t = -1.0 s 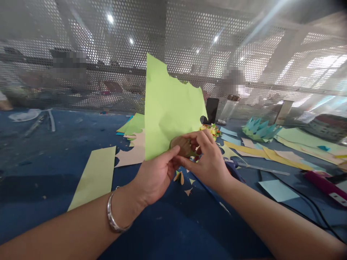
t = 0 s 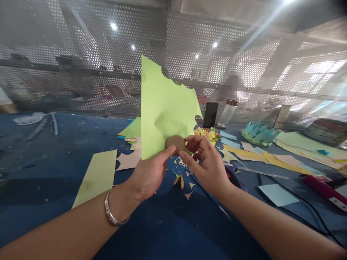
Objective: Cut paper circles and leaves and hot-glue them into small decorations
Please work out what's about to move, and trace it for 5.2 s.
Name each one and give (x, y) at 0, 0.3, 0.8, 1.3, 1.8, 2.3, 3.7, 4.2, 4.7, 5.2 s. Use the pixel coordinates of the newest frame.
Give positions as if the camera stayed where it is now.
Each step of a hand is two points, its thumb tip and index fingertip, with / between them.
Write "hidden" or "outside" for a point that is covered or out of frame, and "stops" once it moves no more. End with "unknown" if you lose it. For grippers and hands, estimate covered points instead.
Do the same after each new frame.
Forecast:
green paper sheet with scalloped cutouts: (168, 114) (172, 115) (173, 119) (175, 117) (171, 117) (158, 121) (166, 115) (167, 116) (169, 117) (171, 114)
brown cardboard circle template: (176, 145) (178, 148) (179, 149) (179, 150) (176, 152) (162, 144) (175, 150) (180, 153) (182, 154) (183, 153)
left hand: (177, 146)/(175, 132) (180, 146)/(176, 130) (179, 144)/(181, 133) (174, 142)/(181, 138) (183, 150)/(183, 140) (167, 144)/(162, 139) (179, 149)/(175, 144) (184, 154)/(179, 145) (187, 154)/(182, 146) (188, 154)/(184, 147)
right hand: (182, 153)/(186, 142) (181, 157)/(181, 138) (179, 159)/(181, 140) (178, 160)/(181, 142) (178, 162)/(178, 144) (204, 163)/(205, 163) (195, 149)/(200, 165) (191, 151)/(197, 165) (194, 150)/(200, 166) (196, 150)/(201, 166)

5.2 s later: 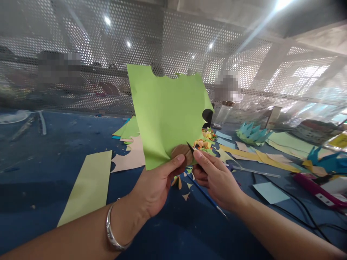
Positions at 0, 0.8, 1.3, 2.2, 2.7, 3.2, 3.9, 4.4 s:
green paper sheet with scalloped cutouts: (169, 114) (193, 111) (197, 114) (197, 109) (201, 109) (206, 110) (218, 125) (215, 134)
right hand: (195, 151)/(200, 167) (194, 151)/(201, 169) (194, 151)/(201, 169) (194, 152)/(199, 170) (197, 156)/(203, 174) stops

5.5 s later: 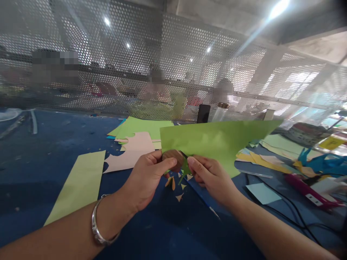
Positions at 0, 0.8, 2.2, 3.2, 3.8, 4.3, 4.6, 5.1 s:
green paper sheet with scalloped cutouts: (214, 143) (215, 155) (198, 161) (197, 158) (188, 146) (189, 147) (194, 146) (195, 152)
brown cardboard circle template: (173, 160) (174, 163) (168, 164) (165, 155) (168, 155) (175, 161) stops
small thread snips: (186, 157) (185, 159) (200, 123) (199, 131) (183, 156) (186, 157) stops
left hand: (180, 160)/(180, 163) (180, 164)/(181, 170) (172, 164)/(172, 169) (171, 155)/(172, 158) (174, 154)/(175, 156) (183, 160)/(183, 158) (183, 161)/(183, 160) (181, 162)/(182, 162)
right hand: (188, 158)/(197, 176) (187, 160)/(198, 175) (200, 124)/(201, 123) (199, 131)/(199, 143) (184, 156)/(190, 172) (186, 156)/(193, 172) (188, 156)/(196, 173) (188, 158)/(198, 173)

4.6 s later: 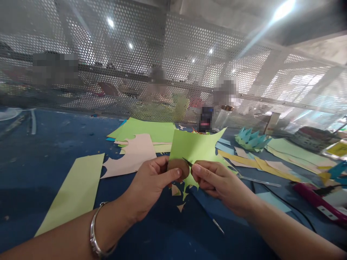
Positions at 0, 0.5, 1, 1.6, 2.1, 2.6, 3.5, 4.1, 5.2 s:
green paper sheet with scalloped cutouts: (198, 153) (199, 159) (205, 175) (208, 178) (209, 182) (209, 183) (208, 189) stops
brown cardboard circle template: (178, 169) (177, 168) (177, 170) (178, 171) (178, 170) (179, 169) (180, 173) (180, 177) (181, 182)
left hand: (186, 169)/(186, 168) (183, 170)/(185, 170) (184, 171)/(185, 173) (185, 173)/(187, 177) (184, 171)/(184, 171) (185, 172)/(183, 168) (187, 178)/(185, 175) (187, 183)/(185, 179) (189, 189)/(184, 184)
right hand: (192, 164)/(201, 182) (192, 166)/(203, 182) (192, 168)/(205, 183) (192, 168)/(206, 183) (193, 168)/(207, 182) (194, 168)/(207, 182) (194, 171)/(207, 183) (193, 174)/(204, 185) (189, 178)/(196, 182)

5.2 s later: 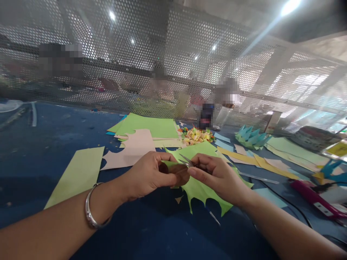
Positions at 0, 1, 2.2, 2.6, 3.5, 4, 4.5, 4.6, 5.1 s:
brown cardboard circle template: (178, 174) (178, 167) (179, 168) (178, 168) (174, 169) stops
left hand: (186, 181)/(181, 176) (186, 170)/(185, 172) (182, 172)/(184, 173) (182, 171)/(184, 174) (177, 173)/(173, 177) (177, 175)/(175, 178) (179, 173)/(174, 178) (179, 171)/(174, 177) (181, 170)/(180, 174)
right hand: (187, 170)/(194, 175) (190, 165)/(197, 178) (191, 166)/(202, 180) (190, 165)/(204, 179) (190, 169)/(203, 180) (190, 169)/(204, 180) (191, 167)/(205, 180) stops

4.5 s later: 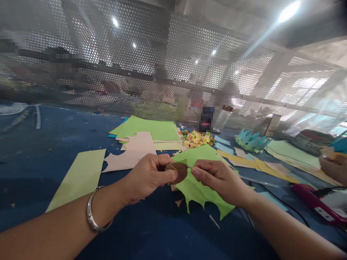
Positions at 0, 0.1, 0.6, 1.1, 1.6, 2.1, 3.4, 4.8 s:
small thread snips: (190, 168) (190, 167) (192, 167) (191, 166) (191, 167) (191, 167) (189, 169) (194, 157)
left hand: (180, 176)/(175, 181) (179, 174)/(175, 180) (181, 173)/(181, 177) (175, 171)/(173, 177) (174, 170)/(173, 177) (175, 168)/(172, 177) (175, 177)/(176, 186) (182, 166)/(176, 165)
right hand: (191, 170)/(205, 183) (192, 169)/(205, 183) (193, 170)/(206, 182) (194, 169)/(208, 182) (193, 171)/(206, 183) (193, 171)/(206, 182) (191, 175)/(202, 185) (194, 164)/(201, 174)

